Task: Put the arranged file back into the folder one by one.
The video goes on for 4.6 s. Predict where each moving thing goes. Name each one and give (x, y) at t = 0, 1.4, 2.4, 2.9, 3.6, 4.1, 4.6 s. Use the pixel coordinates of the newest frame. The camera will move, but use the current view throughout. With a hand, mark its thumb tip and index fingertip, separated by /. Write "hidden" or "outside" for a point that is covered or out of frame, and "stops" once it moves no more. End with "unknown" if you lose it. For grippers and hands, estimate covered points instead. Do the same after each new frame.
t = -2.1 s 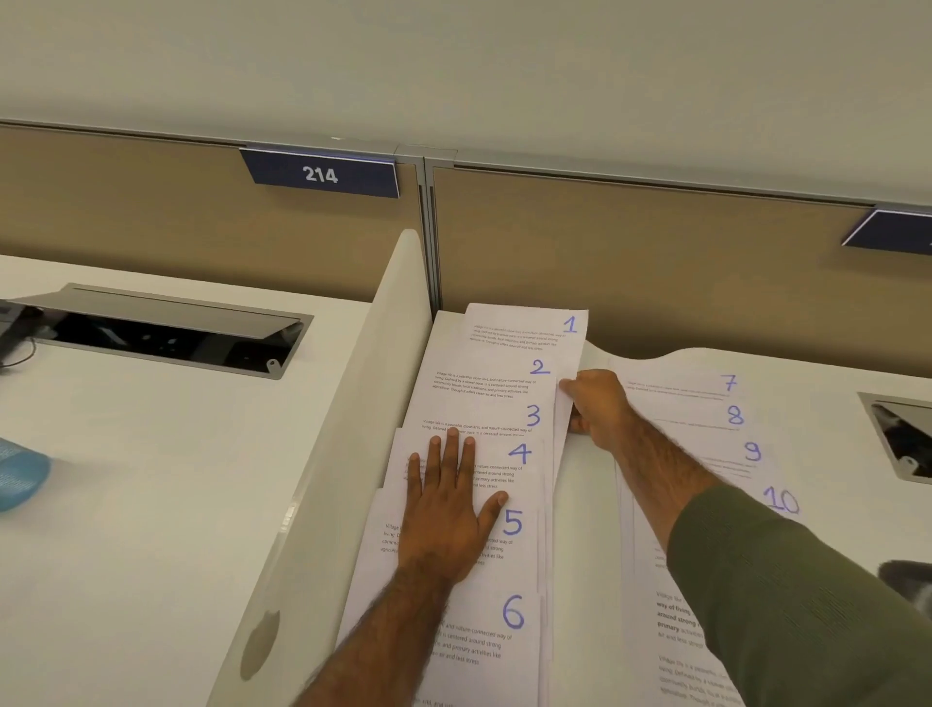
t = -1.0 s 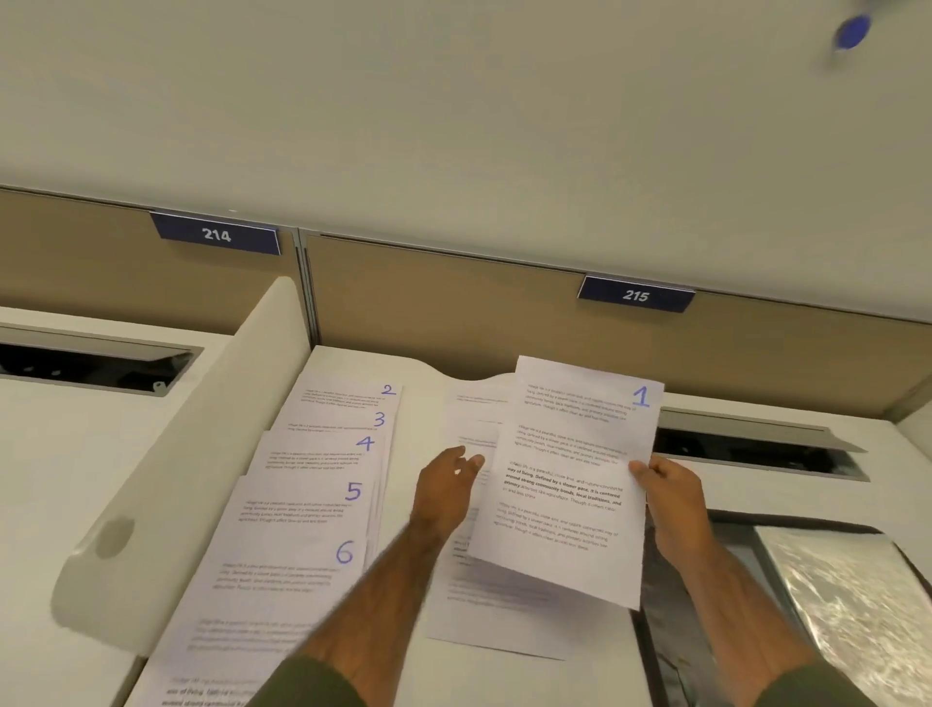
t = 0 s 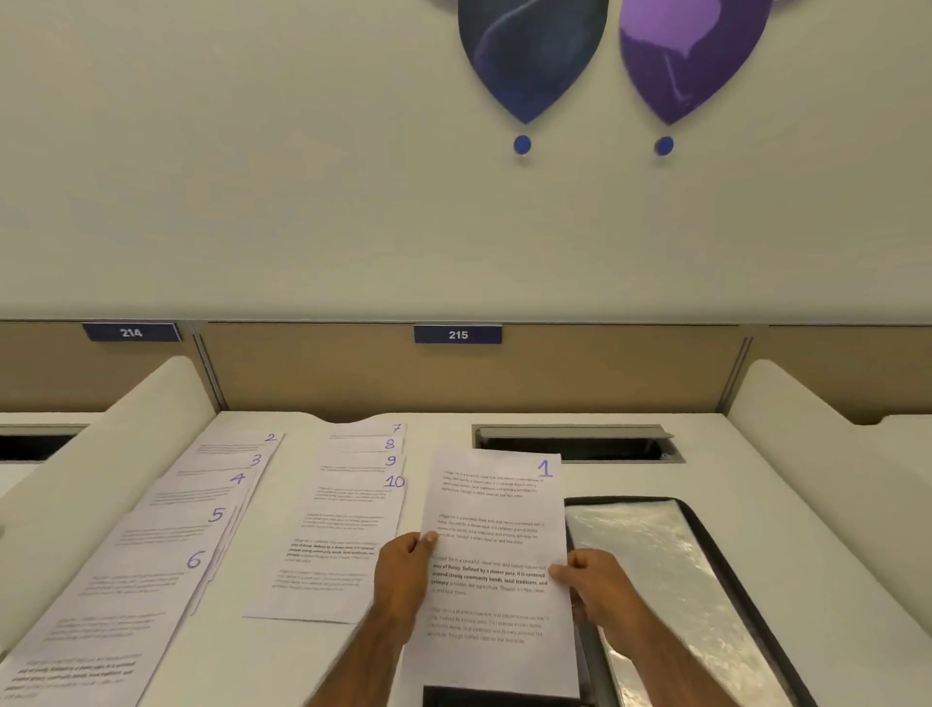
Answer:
printed sheet numbered 1: (492, 566) (633, 489) (618, 400) (618, 407) (622, 417) (626, 431) (624, 436)
clear plastic sleeve: (677, 598) (677, 598) (640, 630) (643, 630) (650, 617) stops
left hand: (431, 536)/(436, 565) (559, 494)/(574, 508) (618, 503)/(614, 504) (611, 516)/(617, 513) (616, 494)/(616, 497) (596, 503)/(595, 504) (593, 503)/(596, 503)
right hand: (549, 572)/(549, 579) (686, 509)/(685, 509) (655, 430)/(651, 426) (654, 435)/(651, 434) (659, 444)/(657, 443) (666, 453)/(665, 451) (666, 453)/(665, 452)

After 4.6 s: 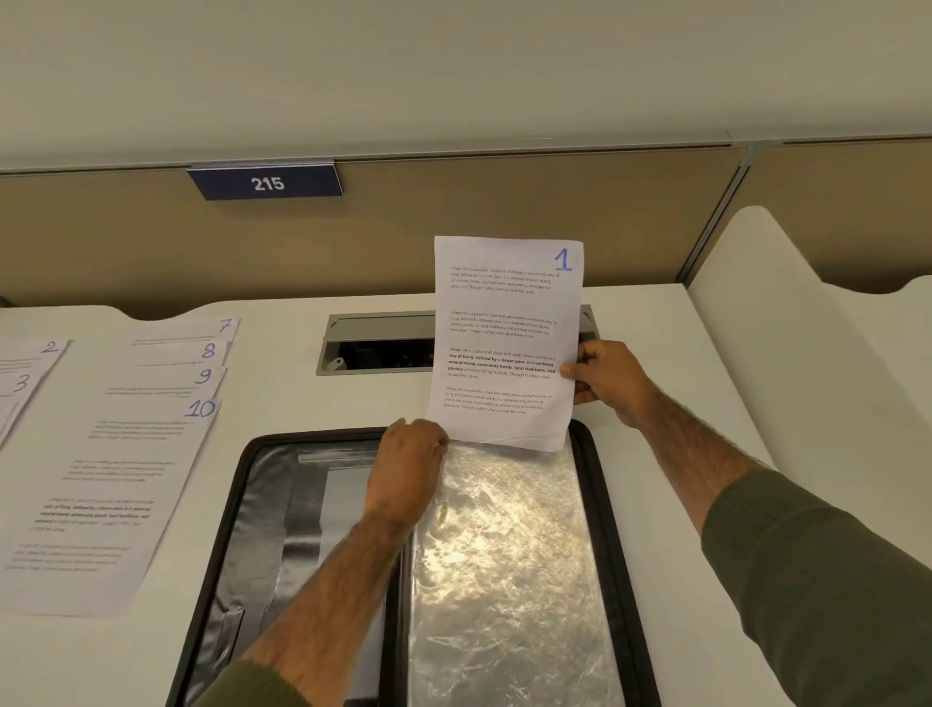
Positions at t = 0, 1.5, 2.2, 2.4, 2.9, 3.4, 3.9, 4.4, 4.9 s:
printed sheet numbered 1: (505, 344) (499, 478) (497, 536) (498, 560) (494, 583) (499, 574) (483, 514) (369, 501) (357, 568)
clear plastic sleeve: (510, 568) (507, 568) (507, 568) (507, 570) (495, 578) (503, 586) (483, 543) (339, 538) (340, 577)
left hand: (440, 446)/(444, 446) (432, 408)/(443, 366) (446, 424)/(467, 423) (450, 441)/(471, 440) (474, 457)/(479, 452) (465, 615)/(424, 547) (500, 614)/(513, 567) (161, 656)/(278, 622) (174, 700)/(187, 608)
right hand: (560, 370)/(560, 367) (542, 414)/(549, 417) (546, 412)/(532, 398) (549, 425)/(533, 422) (546, 454)/(548, 439) (583, 577)/(582, 579) (534, 626)/(513, 586) outside/(235, 642) outside/(286, 648)

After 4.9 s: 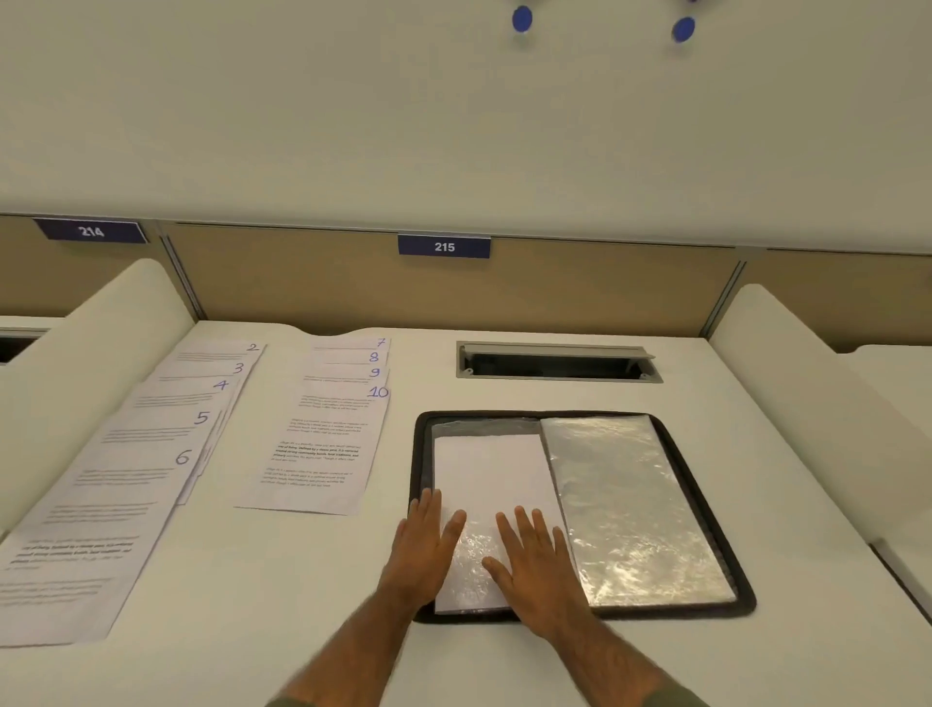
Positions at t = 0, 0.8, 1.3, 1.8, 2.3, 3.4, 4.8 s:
printed sheet numbered 1: (495, 513) (454, 463) stops
printed sheet numbered 2: (216, 351) (216, 351) (216, 351) (216, 351) (216, 351) (224, 345) (319, 388)
clear plastic sleeve: (495, 507) (454, 457) stops
left hand: (463, 513)/(436, 484) (239, 461)/(217, 431) (124, 425)/(126, 402) (147, 402)/(147, 383) (164, 406)/(157, 384) (157, 403)/(155, 384) (243, 361)/(251, 367)
right hand: (486, 554)/(502, 513) (325, 484)/(353, 459) (195, 443)/(238, 423) (205, 370)/(231, 350) (224, 356)/(253, 341) (240, 338)/(237, 338) (355, 365)/(357, 371)

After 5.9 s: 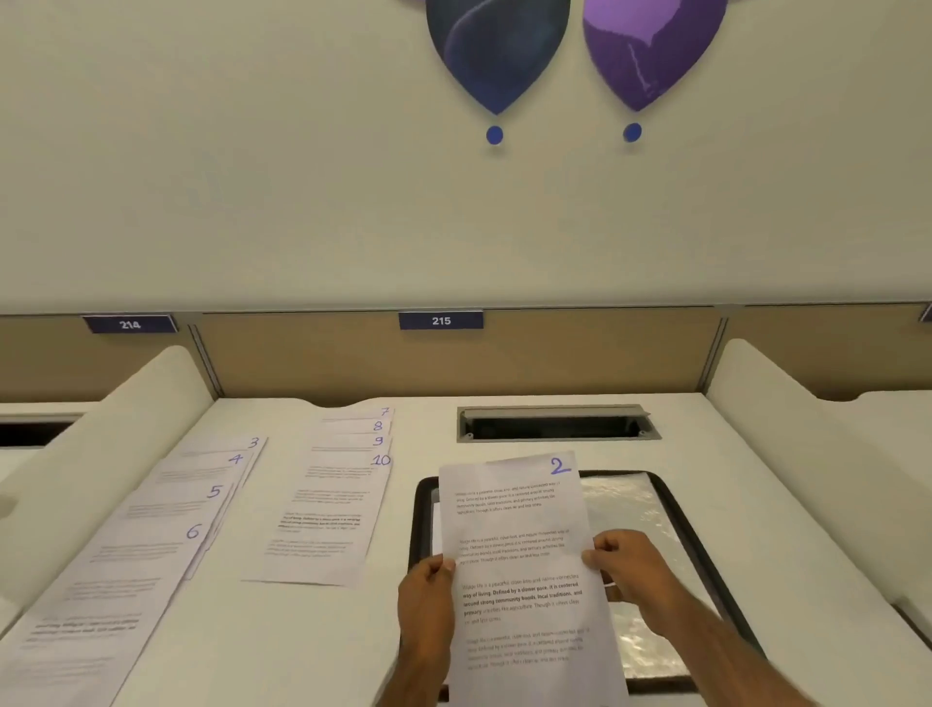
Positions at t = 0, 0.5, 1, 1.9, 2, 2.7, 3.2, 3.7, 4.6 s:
printed sheet numbered 2: (527, 583) (567, 538) (600, 467) (591, 391) (589, 393) (591, 390) (593, 388) (598, 396) (592, 388)
clear plastic sleeve: (641, 539) (641, 539) (641, 539) (628, 550) (626, 550) (628, 554) (626, 554) (630, 547) (626, 544)
left hand: (449, 567)/(462, 567) (505, 519)/(518, 520) (543, 453)/(556, 457) (588, 487)/(586, 484) (589, 487)/(588, 489) (587, 495)/(592, 491) (587, 489)/(590, 491) (586, 470)/(588, 476) (588, 472)/(588, 475)
right hand: (587, 558)/(590, 563) (641, 533)/(642, 536) (655, 463)/(656, 466) (636, 404)/(632, 404) (633, 406)/(631, 406) (629, 409)/(631, 407) (629, 411)/(629, 408) (636, 416)/(637, 413) (628, 413)/(628, 410)

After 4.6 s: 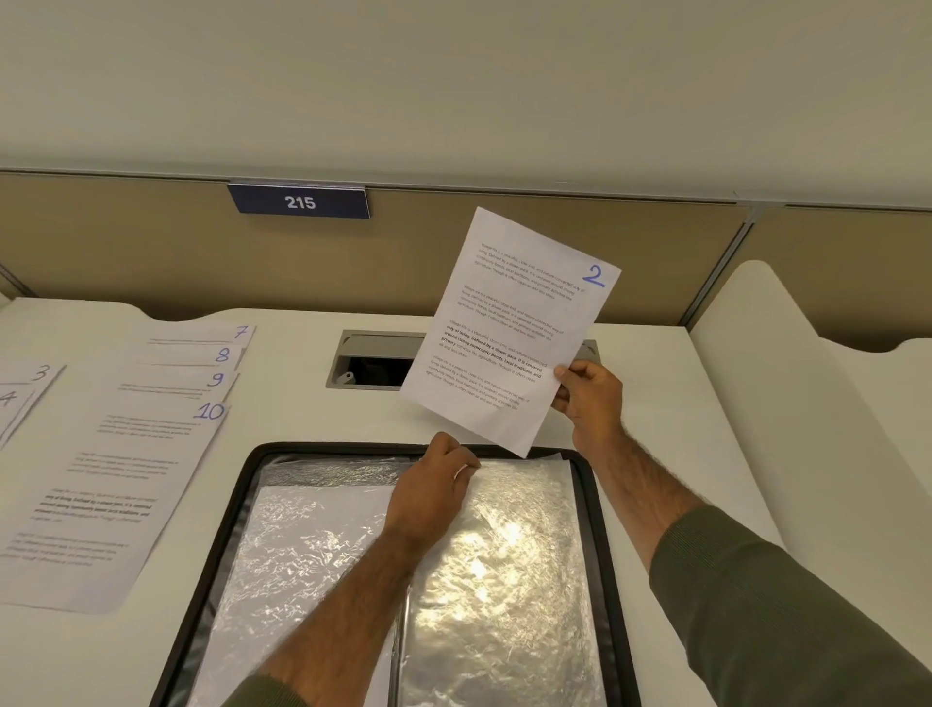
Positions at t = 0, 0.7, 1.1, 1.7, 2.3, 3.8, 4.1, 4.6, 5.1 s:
printed sheet numbered 2: (510, 331) (503, 370) (496, 372) (496, 374) (481, 412) (494, 512) (496, 548) (501, 610) (505, 627)
clear plastic sleeve: (499, 576) (504, 583) (501, 583) (499, 585) (497, 588) (497, 588) (497, 588) (499, 600) (499, 608)
left hand: (472, 464)/(475, 464) (456, 461)/(460, 458) (447, 453)/(451, 455) (442, 455)/(450, 457) (415, 406)/(394, 383) (428, 422)/(437, 405) (438, 434)/(434, 441) (455, 458)/(430, 484) (482, 567)/(449, 505)
right hand: (556, 373)/(556, 371) (563, 382)/(563, 383) (557, 379)/(559, 380) (553, 381)/(553, 381) (542, 414)/(544, 415) (534, 404)/(529, 403) (544, 420)/(543, 428) (562, 468)/(562, 464) (576, 527)/(571, 526)

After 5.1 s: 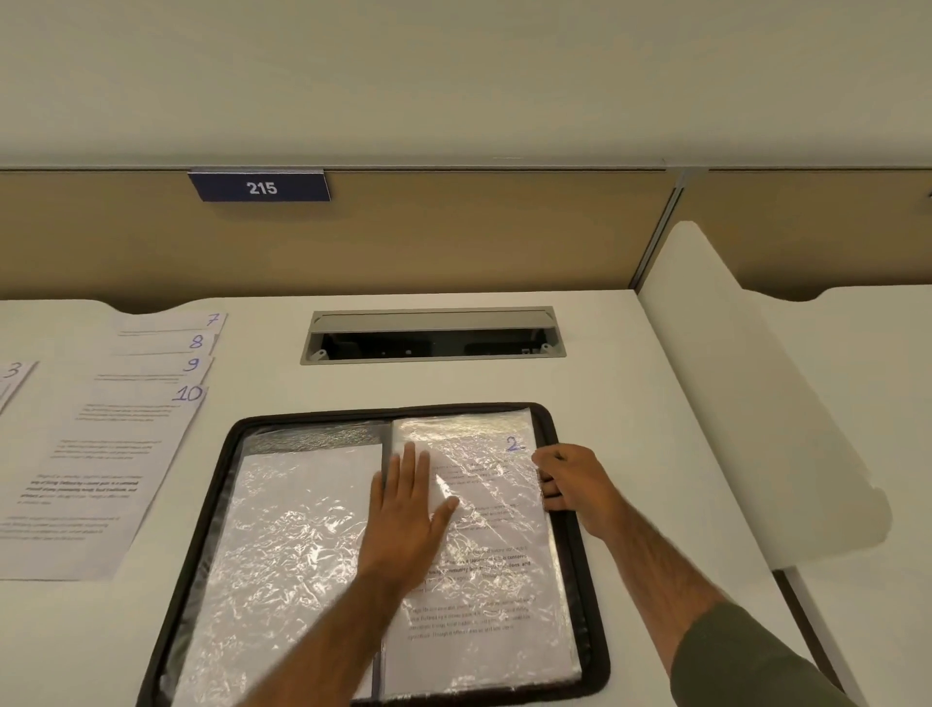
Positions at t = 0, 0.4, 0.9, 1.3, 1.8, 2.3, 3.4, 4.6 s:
printed sheet numbered 2: (475, 554) (475, 554) (475, 554) (469, 551) (398, 503) (377, 499) stops
clear plastic sleeve: (475, 547) (479, 540) (468, 535) (469, 529) (411, 484) (379, 489) stops
left hand: (453, 500)/(421, 453) (484, 528)/(445, 475) (504, 562)/(470, 499) (401, 559)/(370, 499) (177, 594)/(152, 531) (122, 633)/(111, 569) outside outside
right hand: (536, 462)/(532, 463) (542, 538)/(547, 531) (546, 617)/(568, 628) (531, 630)/(546, 651) (266, 665)/(276, 647) outside/(172, 697) outside outside

